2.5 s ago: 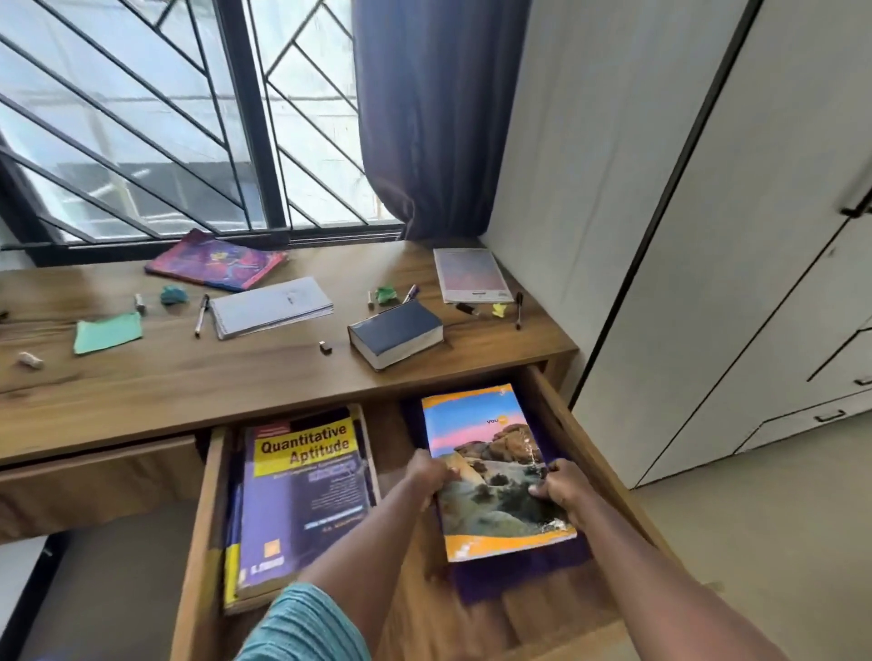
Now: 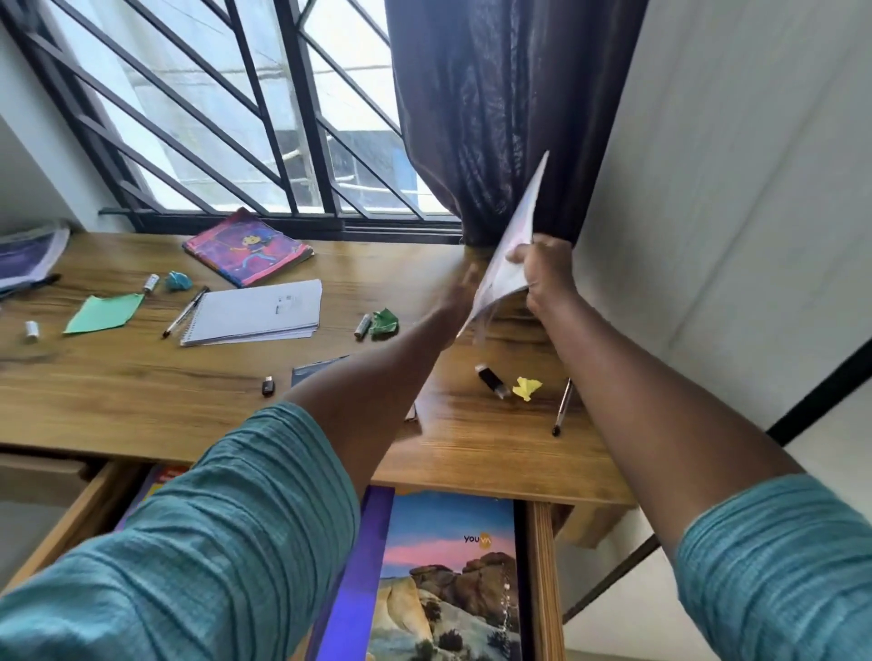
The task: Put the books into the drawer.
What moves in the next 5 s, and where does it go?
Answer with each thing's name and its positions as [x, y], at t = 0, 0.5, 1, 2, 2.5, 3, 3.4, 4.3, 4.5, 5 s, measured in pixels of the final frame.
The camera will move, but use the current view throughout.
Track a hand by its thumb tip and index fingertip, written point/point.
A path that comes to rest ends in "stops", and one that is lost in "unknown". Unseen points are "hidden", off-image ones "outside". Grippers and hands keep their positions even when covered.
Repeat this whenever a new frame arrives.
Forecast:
pale pastel book: [508, 252] [333, 295] outside [419, 652] outside outside hidden hidden hidden hidden
left hand: [476, 269]/[488, 299] [337, 302]/[339, 261] outside/[291, 596] unknown
right hand: [510, 262]/[506, 256] [355, 343]/[368, 319] outside/[423, 644] [476, 627]/[498, 589] [411, 598]/[438, 554] outside outside [38, 294]/[68, 273] [119, 267]/[143, 250] [258, 238]/[274, 239]

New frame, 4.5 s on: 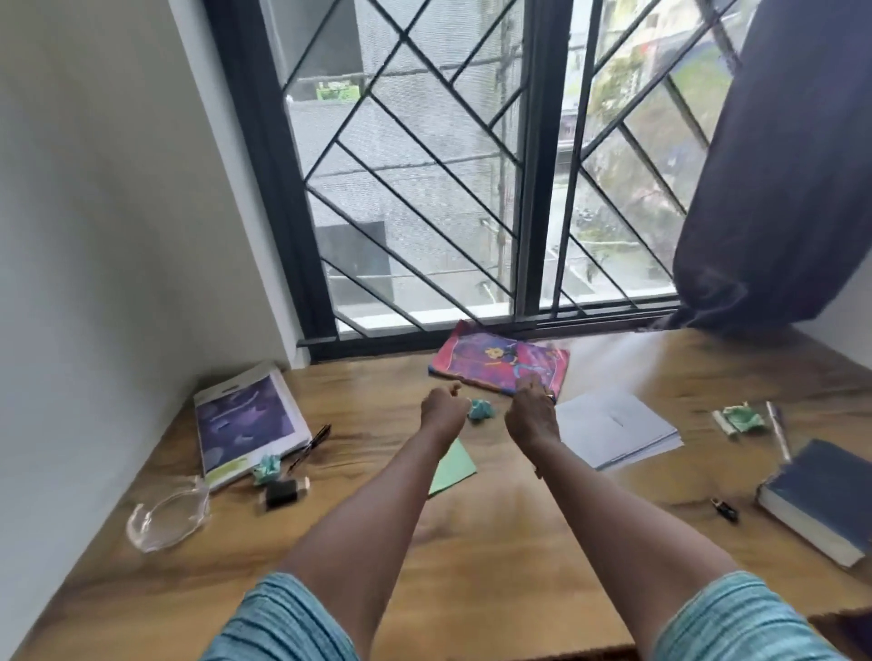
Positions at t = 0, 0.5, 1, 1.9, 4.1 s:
pink cartoon book: [500, 361] [503, 365] [498, 376] [402, 368] [514, 543]
purple book with white border: [248, 424] [248, 424] [248, 424] [248, 424] [414, 580]
left hand: [466, 407]/[463, 392] [490, 356]/[493, 355] [483, 367]/[469, 377] [344, 372]/[342, 377] [302, 535]/[321, 552]
right hand: [528, 407]/[522, 383] [546, 351]/[554, 348] [537, 355]/[551, 360] [416, 370]/[410, 362] [497, 597]/[475, 552]

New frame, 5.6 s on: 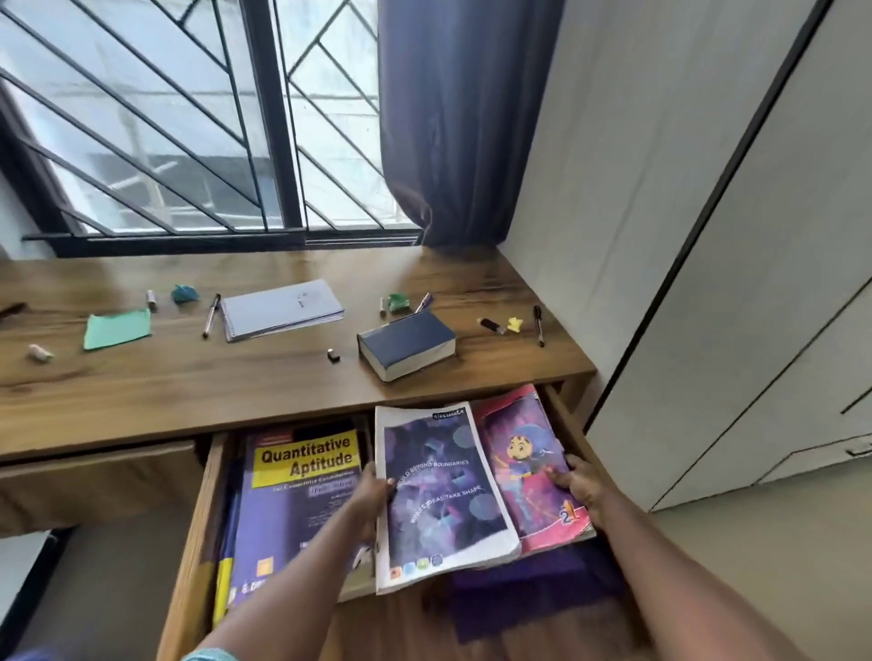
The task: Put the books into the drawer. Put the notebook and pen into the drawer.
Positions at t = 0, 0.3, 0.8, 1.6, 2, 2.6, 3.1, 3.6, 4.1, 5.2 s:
pink cartoon book: [531, 466] [522, 447] hidden hidden hidden hidden hidden hidden hidden hidden
purple book with white border: [439, 493] [474, 489] [511, 463] stops
thick dark blue book: [406, 343] [406, 343] [406, 343] [406, 343] [405, 345] [412, 377] [430, 490] [420, 479] [412, 450] [402, 452]
left hand: [390, 486]/[388, 476] [427, 488]/[410, 477] [464, 454]/[443, 453] [408, 392]/[391, 386] [377, 338]/[357, 352] [396, 359]/[389, 369] [438, 502]/[436, 516] [428, 496]/[430, 493] [412, 470]/[409, 491] [232, 340]/[232, 343]
right hand: [547, 480]/[548, 475] [554, 466]/[553, 464] [511, 442]/[509, 425] [492, 386]/[486, 391] [422, 324]/[446, 334] [433, 363]/[438, 350] [435, 501]/[444, 506] [446, 488]/[450, 483] [433, 465]/[439, 452] [324, 325]/[321, 325]

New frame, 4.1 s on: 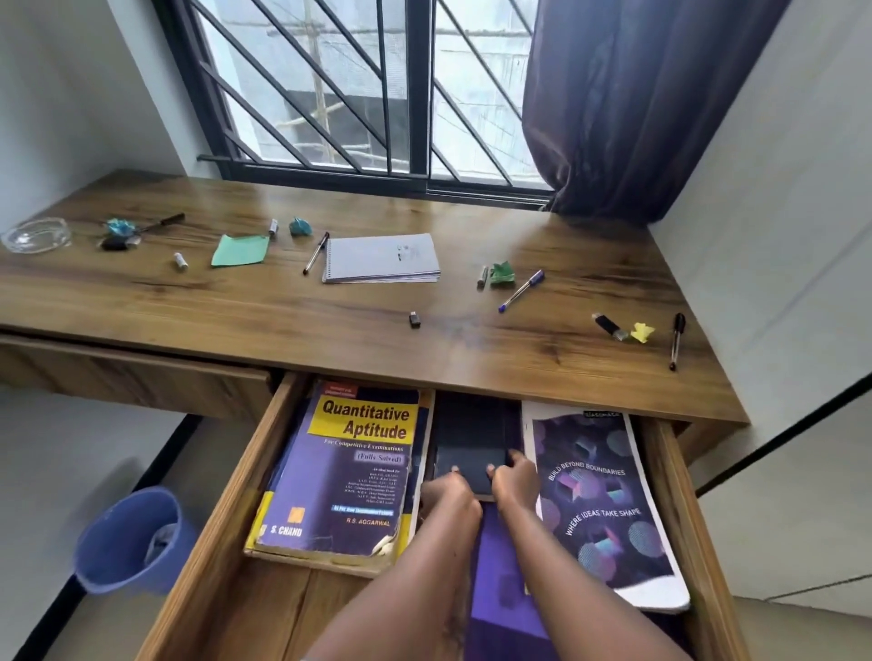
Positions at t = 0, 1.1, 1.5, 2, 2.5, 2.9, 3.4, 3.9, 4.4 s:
spiral notepad with black cover: [381, 258] [381, 258] [379, 253] [386, 213] [405, 226] [466, 453] [568, 527] [589, 481] [590, 483]
left hand: [467, 466]/[460, 486] [319, 283]/[322, 286] [325, 265]/[325, 269] [353, 217]/[349, 224] [349, 153]/[358, 160] [437, 428]/[434, 435] [527, 508]/[521, 502] [545, 491]/[544, 486] [553, 492]/[549, 471]
right hand: [490, 471]/[502, 457] [411, 286]/[410, 284] [398, 270]/[410, 272] [392, 259]/[408, 227] [466, 218]/[462, 202] [481, 471]/[493, 432] [561, 605]/[635, 502] [615, 566]/[627, 487] [630, 533]/[631, 498]

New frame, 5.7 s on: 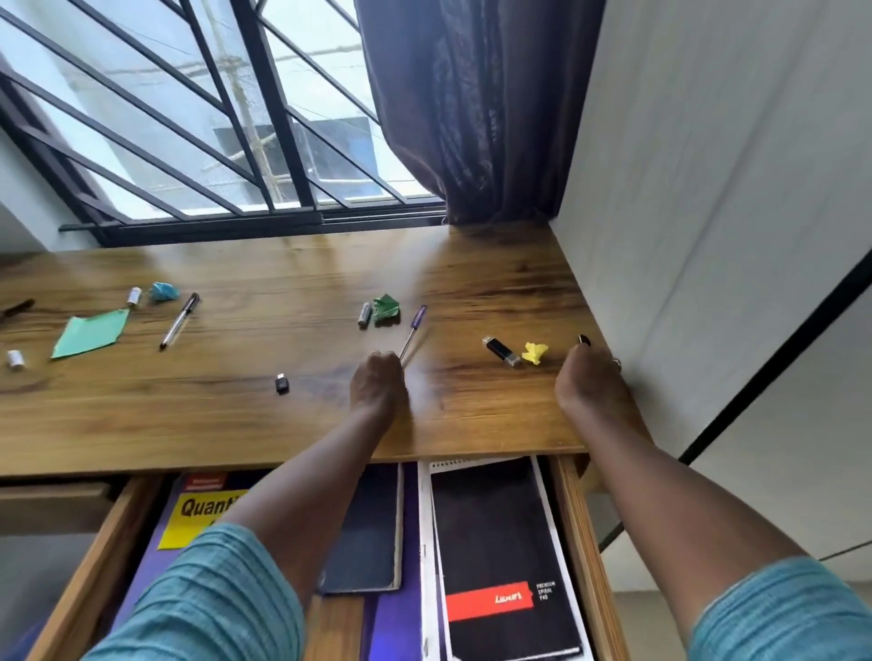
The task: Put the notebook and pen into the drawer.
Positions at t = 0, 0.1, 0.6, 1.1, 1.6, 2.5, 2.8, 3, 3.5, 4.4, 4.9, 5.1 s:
blue pen: [410, 335] [400, 350] [273, 575] outside outside outside stops
black-capped pen: [585, 342] [595, 353] [462, 520] outside outside outside stops
black-capped pen: [178, 320] [178, 320] [178, 320] [178, 320] [178, 320] [178, 320] [178, 320] [178, 320] [178, 320] [161, 300] [108, 350] [92, 397]
black-capped pen: [16, 309] [16, 309] [16, 309] [16, 309] [16, 309] [16, 309] [16, 309] [16, 309] [16, 309] [17, 309] outside outside
left hand: [391, 371]/[390, 371] [387, 385]/[383, 387] [276, 624]/[275, 614] outside outside outside outside outside outside outside/[8, 320] outside outside
right hand: [589, 355]/[585, 365] [589, 371]/[589, 368] [469, 523]/[466, 493] outside outside outside outside outside outside [166, 317]/[181, 313] [126, 366]/[153, 361] [77, 407]/[104, 395]

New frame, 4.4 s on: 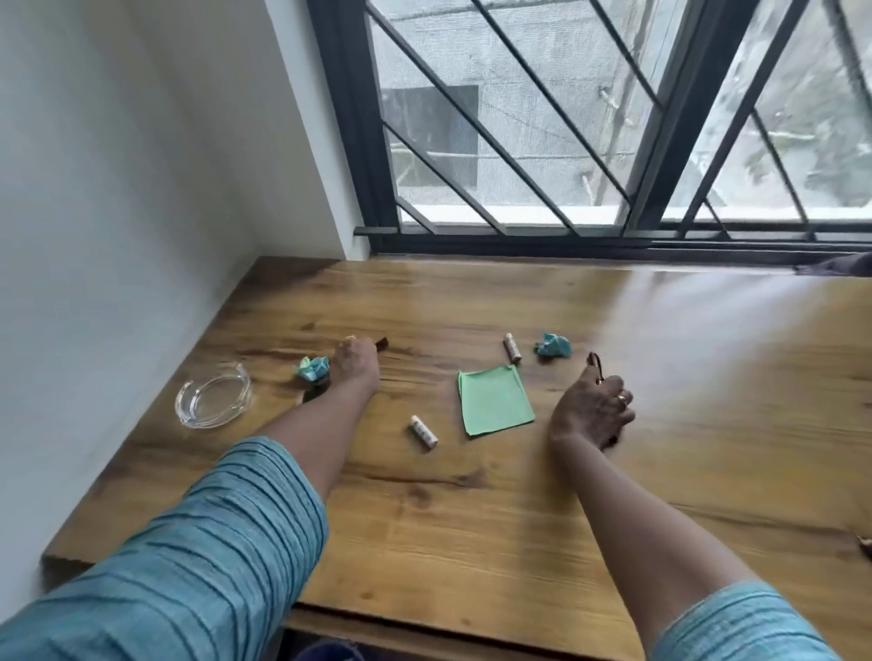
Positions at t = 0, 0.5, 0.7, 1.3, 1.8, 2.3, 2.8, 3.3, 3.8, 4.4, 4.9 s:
black-capped pen: [597, 371] [648, 475] [701, 574] outside outside outside outside outside outside outside hidden
black-capped pen: [375, 346] [424, 362] [456, 465] outside outside outside outside hidden hidden hidden hidden
left hand: [355, 358]/[358, 356] [425, 367]/[413, 348] [456, 462]/[442, 438] outside outside outside outside outside outside outside outside
right hand: [596, 393]/[593, 381] [645, 491]/[642, 473] [684, 588]/[664, 549] outside outside outside outside unknown

